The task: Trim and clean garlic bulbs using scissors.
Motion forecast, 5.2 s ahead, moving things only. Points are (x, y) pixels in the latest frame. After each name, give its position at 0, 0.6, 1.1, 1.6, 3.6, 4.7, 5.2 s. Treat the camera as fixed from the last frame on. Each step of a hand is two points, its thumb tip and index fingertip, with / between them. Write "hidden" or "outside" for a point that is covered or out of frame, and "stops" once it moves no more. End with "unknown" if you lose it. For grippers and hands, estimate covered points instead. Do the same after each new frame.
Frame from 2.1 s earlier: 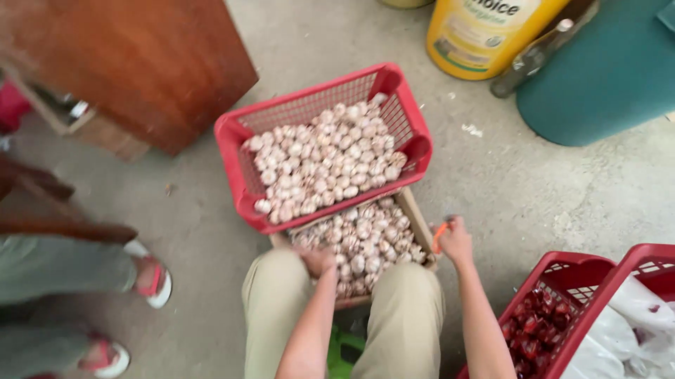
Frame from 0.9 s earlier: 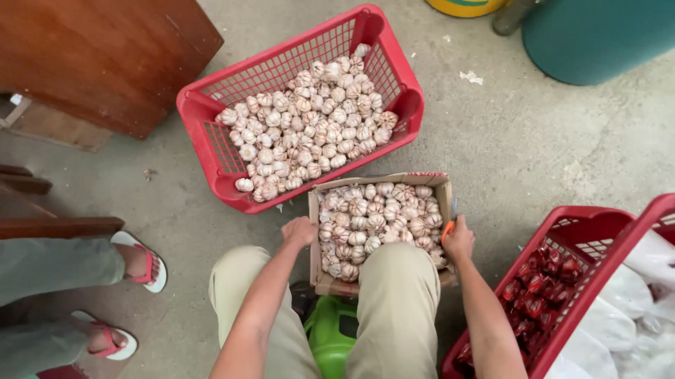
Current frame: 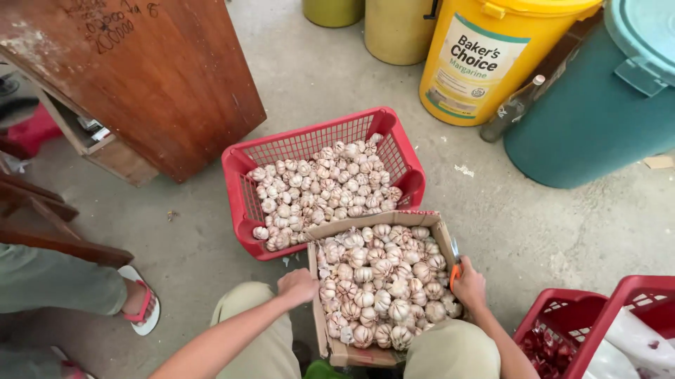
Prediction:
orange-handled scissors: (456, 265) (442, 236) (408, 208) (406, 214) (418, 221) (448, 215) (373, 202)
cardboard box of garlic: (382, 286) (362, 262) (336, 229) (331, 226) (338, 238) (321, 244) (321, 244)
white garlic bulb: hidden hidden hidden hidden hidden (235, 281) (356, 200)
left hand: (314, 281)/(307, 284) (287, 259)/(276, 262) (270, 220)/(266, 225) (269, 218)/(263, 226) (269, 252)/(268, 255) (220, 258)/(232, 262) (350, 187)/(353, 181)
right hand: (456, 269)/(460, 260) (440, 238)/(445, 230) (405, 212)/(412, 202) (403, 218)/(410, 209) (413, 222)/(419, 212) (438, 223)/(446, 208) (376, 205)/(381, 188)

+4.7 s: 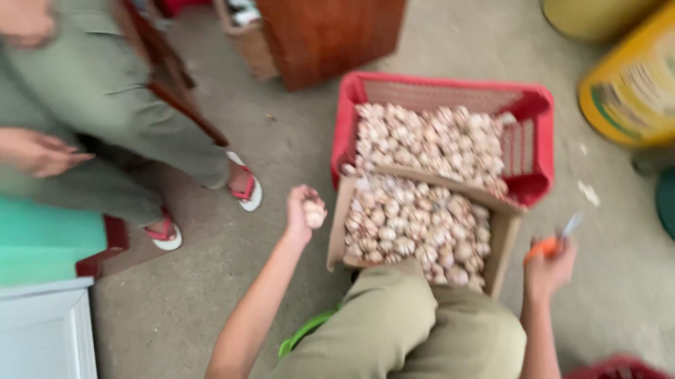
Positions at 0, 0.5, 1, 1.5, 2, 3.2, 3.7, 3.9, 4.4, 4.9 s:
orange-handled scissors: (554, 242) (498, 204) (480, 209) (463, 214) (450, 221) (449, 222) (450, 230) (484, 229) (499, 213) (520, 209)
white garlic bulb: (313, 214) (471, 191) (468, 180) (455, 176) (439, 178) (443, 177) (432, 182) (427, 181) (463, 200) (484, 207)
left hand: (307, 187)/(316, 195) (473, 174)/(478, 169) (465, 162)/(471, 151) (449, 155)/(468, 155) (429, 156)/(434, 152) (434, 162)/(440, 157) (432, 157)/(435, 163) (435, 170)/(436, 165) (466, 193)/(473, 186) (472, 205)/(472, 194)
right hand: (537, 245)/(557, 235) (500, 209)/(516, 194) (473, 218)/(491, 192) (454, 220)/(474, 197) (439, 230)/(457, 210) (437, 227)/(456, 205) (441, 236)/(447, 218) (469, 235)/(482, 222) (477, 218)/(489, 199) (500, 211)/(513, 194)

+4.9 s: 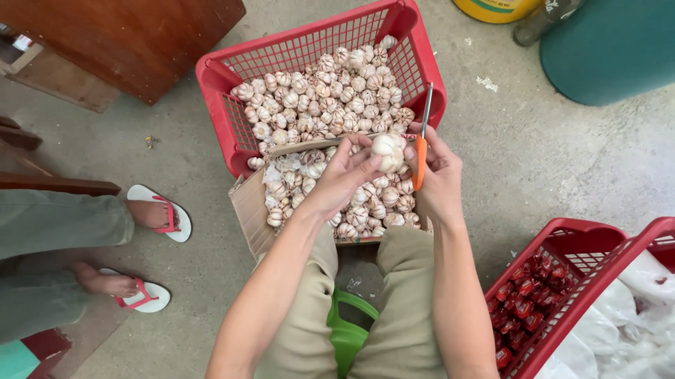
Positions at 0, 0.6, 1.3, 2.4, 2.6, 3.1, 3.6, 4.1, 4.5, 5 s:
orange-handled scissors: (423, 140) (383, 182) (390, 173) (386, 173) (387, 172) (386, 174) (390, 175) (402, 183) (412, 164) (410, 157)
white garlic bulb: (389, 153) (360, 132) (354, 143) (350, 155) (351, 156) (350, 159) (355, 159) hidden hidden hidden
left hand: (375, 157)/(373, 145) (358, 150)/(355, 110) (366, 163)/(353, 115) (360, 170)/(365, 132) (358, 172)/(367, 133) (357, 176)/(365, 137) (360, 176)/(370, 139) (289, 111)/(315, 67) (346, 142)/(349, 138) (327, 166)/(322, 155)
right hand: (405, 151)/(411, 127) (383, 188)/(386, 160) (375, 174)/(388, 155) (394, 178)/(396, 156) (395, 177)/(398, 156) (391, 176)/(396, 158) (399, 179)/(399, 160) (406, 188)/(409, 178) (418, 175)/(422, 156) (413, 169)/(417, 148)

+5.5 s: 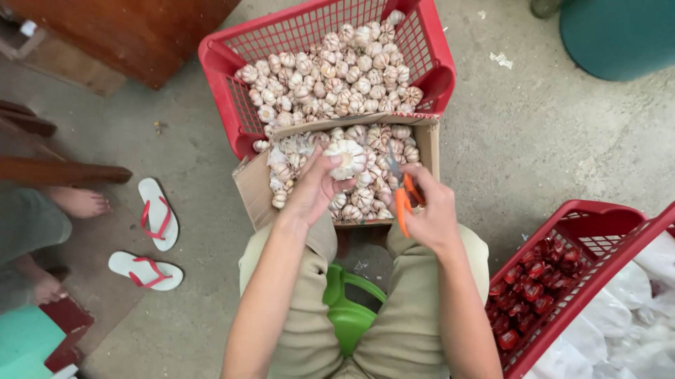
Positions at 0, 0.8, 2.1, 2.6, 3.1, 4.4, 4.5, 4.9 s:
orange-handled scissors: (402, 186) (372, 190) (366, 198) (372, 194) (376, 194) (362, 204) stops
white garlic bulb: (345, 159) (342, 164) (335, 159) (337, 159) (344, 164) (323, 167) stops
left hand: (335, 158)/(337, 142) (323, 159)/(344, 140) (317, 154)/(327, 140) (320, 152)/(331, 140) (327, 154)/(341, 144) (312, 162)/(312, 152) stops
right hand: (385, 196)/(401, 172) (369, 201)/(376, 177) (370, 203)/(372, 183) (379, 198)/(377, 180) (369, 198)/(381, 183) (349, 211)/(361, 195) stops

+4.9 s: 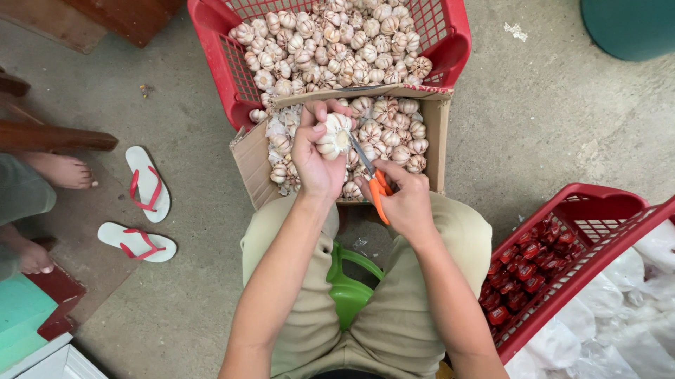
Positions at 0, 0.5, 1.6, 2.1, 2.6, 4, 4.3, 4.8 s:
orange-handled scissors: (373, 176) (383, 169) (393, 162) (389, 164) (391, 150) (375, 167) (368, 162) (371, 156)
white garlic bulb: (334, 136) (336, 132) (359, 121) (354, 121) (365, 120) (333, 133) (336, 135) (340, 136)
left hand: (320, 129)/(322, 119) (320, 114)/(325, 109) (339, 109)/(356, 95) (329, 107)/(353, 103) (353, 113)/(362, 93) (305, 117)/(319, 123) (320, 120)/(327, 115) (326, 120)/(331, 116)
right hand: (358, 182)/(374, 165) (367, 171)/(387, 157) (373, 167)/(395, 150) (373, 169)/(392, 151) (377, 156)/(396, 135) (362, 177)/(376, 153) (368, 165)/(373, 146) (379, 160)/(378, 142)

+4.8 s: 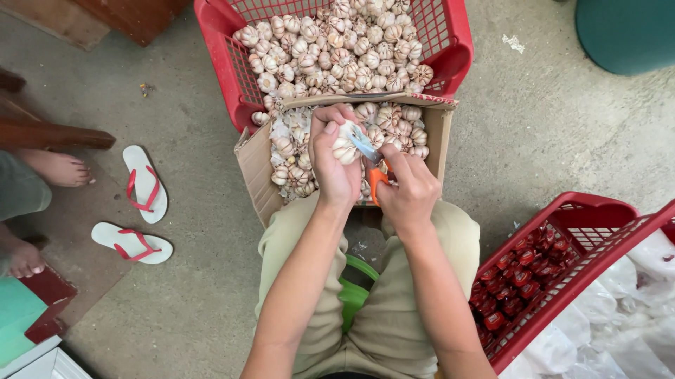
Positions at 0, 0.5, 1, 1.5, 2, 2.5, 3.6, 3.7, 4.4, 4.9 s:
orange-handled scissors: (377, 162) (368, 160) (383, 161) (416, 152) (435, 145) (441, 141) (385, 167) (379, 171) stops
white garlic bulb: (347, 142) (341, 140) (332, 133) (337, 131) (315, 32) hidden hidden hidden hidden hidden
left hand: (334, 126)/(339, 122) (325, 122)/(332, 117) (313, 123)/(322, 113) (333, 111)/(342, 106) (313, 54)/(311, 11) (359, 152)/(365, 138) (343, 119)/(350, 107) (334, 103)/(349, 112) (316, 102)/(330, 119) (322, 105)/(331, 120)
right hand: (383, 166)/(384, 148) (383, 166)/(380, 148) (368, 167)/(381, 154) (395, 154)/(404, 145) (411, 147)/(416, 142) (420, 144)/(430, 134) (383, 176)/(390, 156) (378, 174)/(386, 156) (364, 176)/(385, 158) (378, 172)/(386, 155)

